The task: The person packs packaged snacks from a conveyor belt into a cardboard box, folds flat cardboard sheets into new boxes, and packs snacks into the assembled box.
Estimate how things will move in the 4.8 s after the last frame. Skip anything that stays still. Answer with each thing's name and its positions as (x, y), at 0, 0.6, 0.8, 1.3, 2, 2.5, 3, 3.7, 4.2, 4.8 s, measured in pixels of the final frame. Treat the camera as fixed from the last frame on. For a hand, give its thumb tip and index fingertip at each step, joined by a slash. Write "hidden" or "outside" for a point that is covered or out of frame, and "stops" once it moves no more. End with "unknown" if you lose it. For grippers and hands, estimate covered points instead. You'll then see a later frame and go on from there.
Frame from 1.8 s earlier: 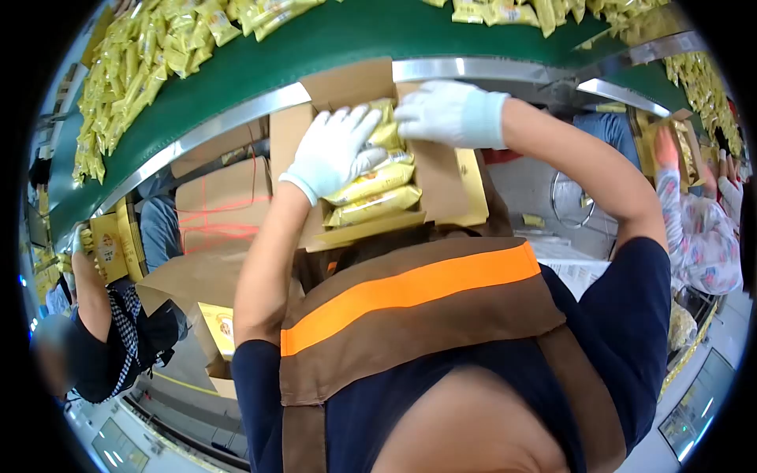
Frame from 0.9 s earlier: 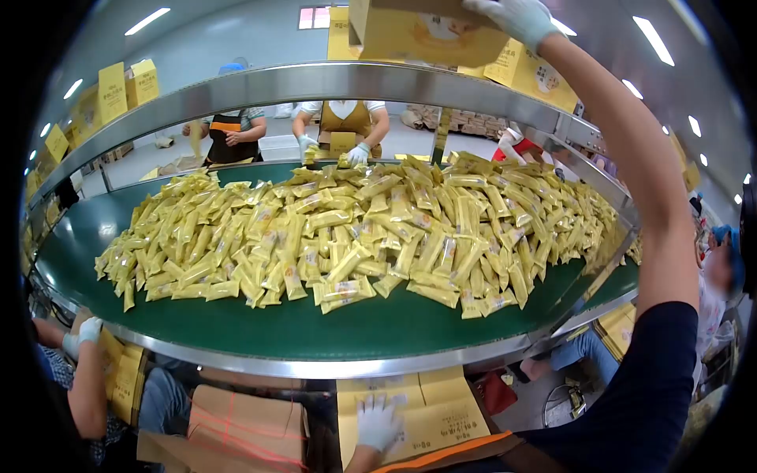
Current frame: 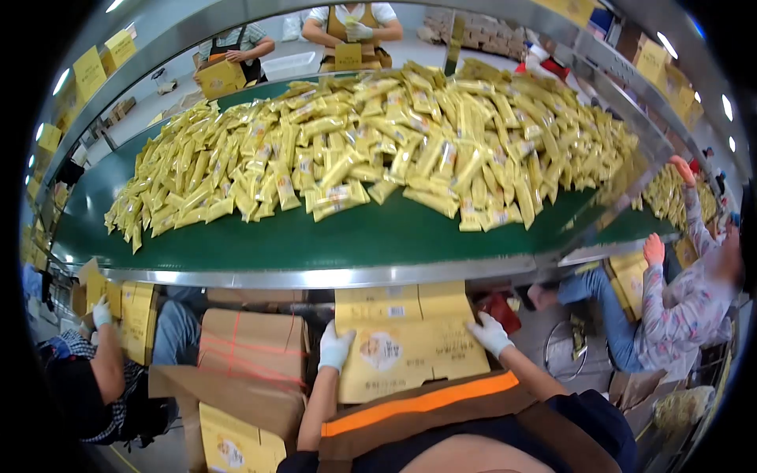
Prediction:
thin stack of flat yellow cartons: (405, 343) (416, 327) (397, 348) (403, 323) (403, 323) (403, 323) hidden hidden hidden hidden
thick stack of flat yellow cartons: (240, 447) (240, 447) (240, 447) (265, 466) (265, 461) outside (411, 359) (427, 351) (423, 350) (430, 355)
brown wrapping paper: (219, 408) (219, 408) (219, 408) (219, 408) (219, 408) (219, 408) (219, 408) (277, 470) outside outside
left hand: (354, 332)/(343, 320) (364, 347)/(341, 326) (324, 409)/(306, 393) outside outside outside (330, 396)/(322, 378) (305, 437)/(262, 412) (316, 463)/(311, 452) outside
right hand: (469, 324)/(478, 314) (485, 323)/(494, 306) (416, 347)/(407, 326) (313, 453)/(310, 436) (281, 441)/(291, 438) (298, 472)/(264, 443) (507, 316)/(486, 316) (500, 328)/(485, 332) stops

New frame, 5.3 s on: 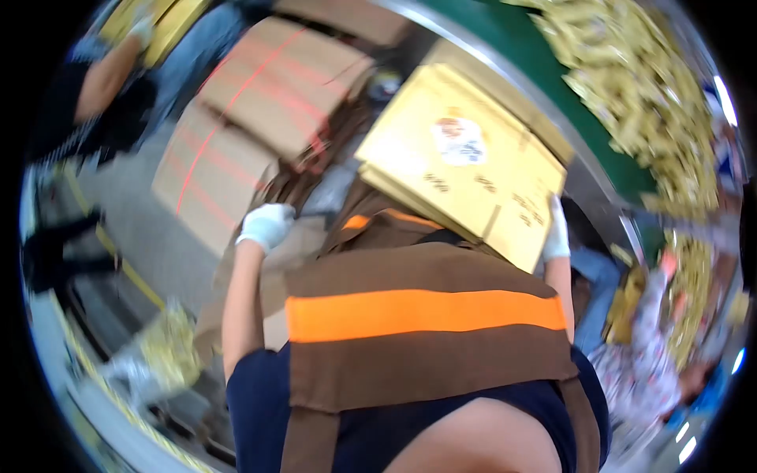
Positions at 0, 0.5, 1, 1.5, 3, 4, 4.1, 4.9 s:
thick stack of flat yellow cartons: (464, 160) (481, 167) (485, 165) (573, 206) stops
yellow cardboard snack box: hidden hidden (492, 163) (568, 132) (596, 181) (547, 148) (548, 157) (573, 153)
left hand: (304, 221)/(299, 209) (416, 105)/(415, 94) (434, 110)/(426, 82) (449, 79)/(456, 54) (592, 168)/(593, 114) (500, 124)/(525, 84) (515, 144)/(525, 91) (539, 55)/(557, 52)
right hand: (553, 195)/(534, 189) (557, 206)/(561, 187) (551, 188)/(556, 182) (622, 190)/(659, 168) (610, 211)/(603, 198) (550, 184)/(566, 155) (548, 201)/(566, 166) (584, 92)/(592, 73)

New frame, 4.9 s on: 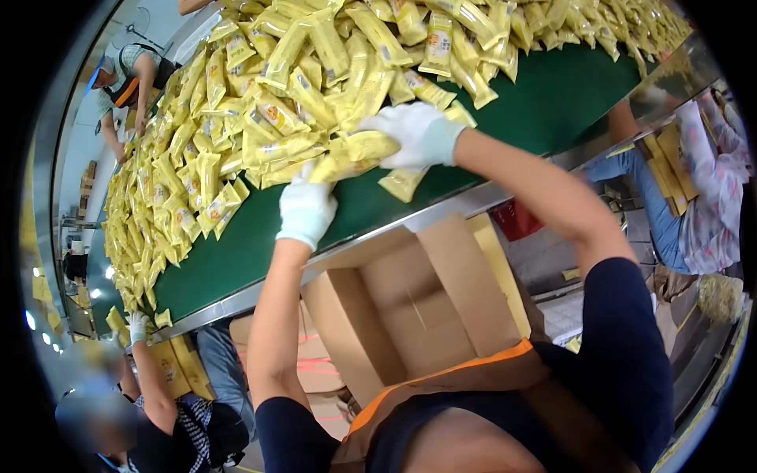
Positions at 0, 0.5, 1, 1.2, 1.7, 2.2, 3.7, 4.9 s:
bunch of yellow snack packets: (331, 168) (347, 183) (322, 198) (324, 200) (328, 204) (288, 193) (255, 217) (274, 256)
bunch of yellow snack packets: (373, 144) (472, 125) (437, 174) (442, 194) (408, 164) (462, 164) (421, 154) (497, 166)
left hand: (325, 197)/(330, 162) (337, 207)/(325, 155) (322, 222)/(317, 177) (335, 219)/(312, 182) (330, 222)/(315, 193) (295, 216)/(275, 177) (269, 211)/(257, 198) (282, 267)/(256, 229)
right hand: (384, 164)/(367, 126) (488, 138)/(483, 110) (454, 183)/(456, 156) (464, 203)/(462, 176) (433, 189)/(421, 152) (482, 188)/(467, 141) (429, 165)/(408, 137) (516, 236)/(466, 148)

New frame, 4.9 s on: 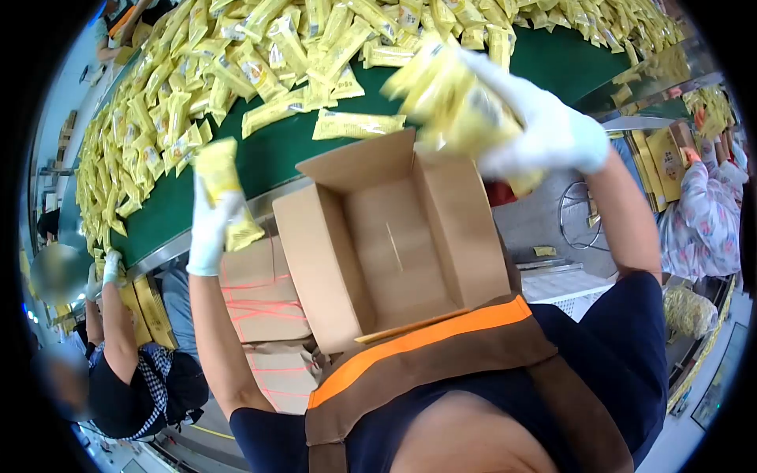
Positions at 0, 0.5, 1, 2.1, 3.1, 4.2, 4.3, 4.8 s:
bunch of yellow snack packets: (227, 189) (415, 221) (386, 211) (397, 199) stops
bunch of yellow snack packets: (461, 106) (385, 310) (412, 314) (417, 259) stops
bunch of yellow snack packets: hidden hidden hidden (322, 151) (334, 136) (339, 110) (334, 126) (327, 120)
bunch of yellow snack packets: hidden hidden hidden (393, 76) (415, 100) (491, 98) (499, 95) (383, 97)
left hand: (233, 200)/(214, 162) (395, 258)/(408, 186) (385, 226)/(399, 190) (313, 163)/(313, 135) (336, 151)/(325, 113) (344, 128)/(334, 91) (340, 146)/(331, 105) (344, 142)/(317, 101)
right hand: (473, 178)/(430, 83) (404, 307)/(370, 288) (414, 296)/(399, 286) (384, 60)/(371, 38) (438, 110)/(444, 85) (499, 120)/(503, 79) (503, 121)/(512, 76) (393, 111)/(389, 69)

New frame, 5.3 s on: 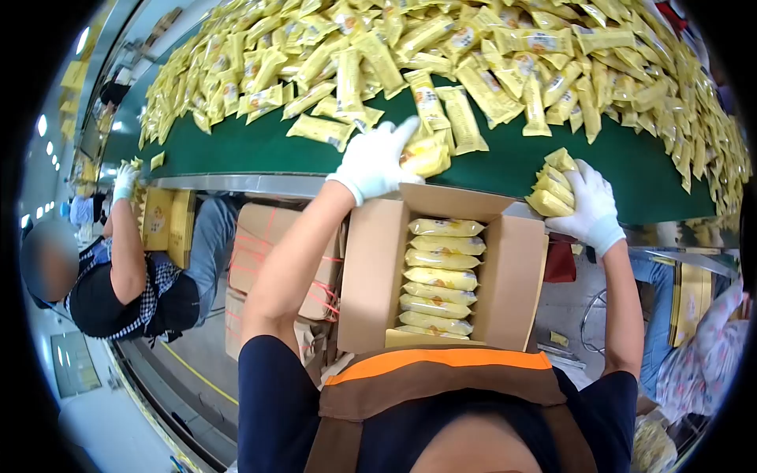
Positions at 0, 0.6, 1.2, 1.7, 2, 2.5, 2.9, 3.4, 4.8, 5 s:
bunch of yellow snack packets: (426, 154) (287, 133) (365, 139) (378, 146) (348, 160) (486, 284) (491, 271) (480, 248) stops
bunch of yellow snack packets: (554, 186) (550, 186) (519, 161) (542, 166) (451, 289) (424, 336) (455, 345) (468, 309) stops
bunch of yellow snack packets: hidden hidden hidden hidden hidden hidden hidden (440, 90) (419, 112) (420, 111)
bunch of yellow snack packets: hidden hidden hidden hidden hidden hidden hidden (486, 82) (533, 193) (553, 154)
left hand: (419, 179)/(409, 118) (307, 134)/(289, 114) (383, 176)/(356, 124) (382, 176)/(367, 111) (387, 230)/(368, 127) (470, 306)/(517, 261) (479, 293)/(515, 263) (479, 136)/(472, 120) (411, 138)/(408, 102) (415, 126)/(402, 101)
right hand: (554, 221)/(567, 170) (551, 222)/(564, 173) (518, 196)/(537, 149) (542, 201)/(547, 141) (474, 296)/(438, 275) (454, 348)/(426, 325) (491, 359)/(476, 349) (483, 104)/(492, 77) (545, 211)/(548, 179) (557, 180)/(558, 154)

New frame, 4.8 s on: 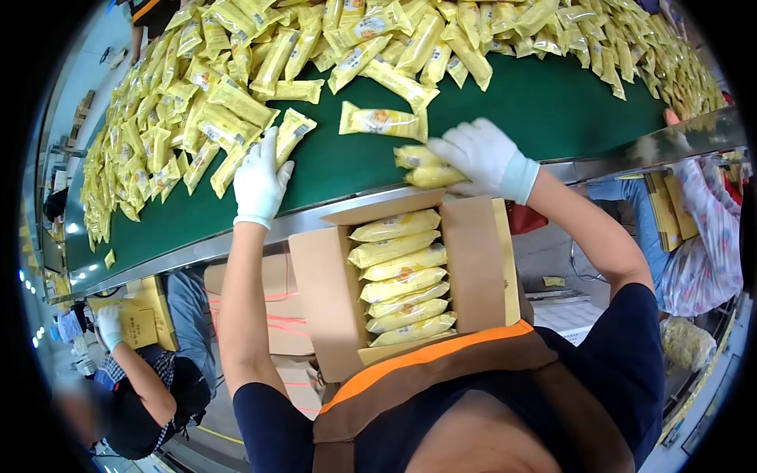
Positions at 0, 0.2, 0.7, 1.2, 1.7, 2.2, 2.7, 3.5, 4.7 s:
thick stack of flat yellow cartons: (506, 260) (506, 260) (506, 260) (506, 260) (506, 260) (506, 260) (506, 260) (441, 288) (430, 451)
yellow cardboard snack box: (400, 278) (400, 278) (400, 278) (400, 278) (397, 271) (381, 133) hidden hidden hidden
yellow cardboard snack box: hidden hidden hidden hidden hidden (428, 263) (428, 263) (434, 268) (495, 290)
bunch of yellow snack packets: (287, 134) (289, 133) (300, 149) (403, 256) (410, 262) hidden hidden hidden hidden
bunch of yellow snack packets: (428, 167) (428, 117) (423, 138) (381, 326) (412, 343) outside hidden hidden hidden
left hand: (290, 162)/(273, 129) (287, 150)/(271, 130) (303, 180)/(295, 137) (377, 308)/(372, 227) (410, 289)/(408, 242) (330, 268)/(319, 242) (357, 266)/(327, 236) (356, 274)/(344, 253) (363, 418)/(481, 320)
right hand: (448, 180)/(435, 146) (435, 145)/(435, 115) (437, 163)/(420, 116) (405, 332)/(375, 319) (462, 297)/(444, 292) unknown

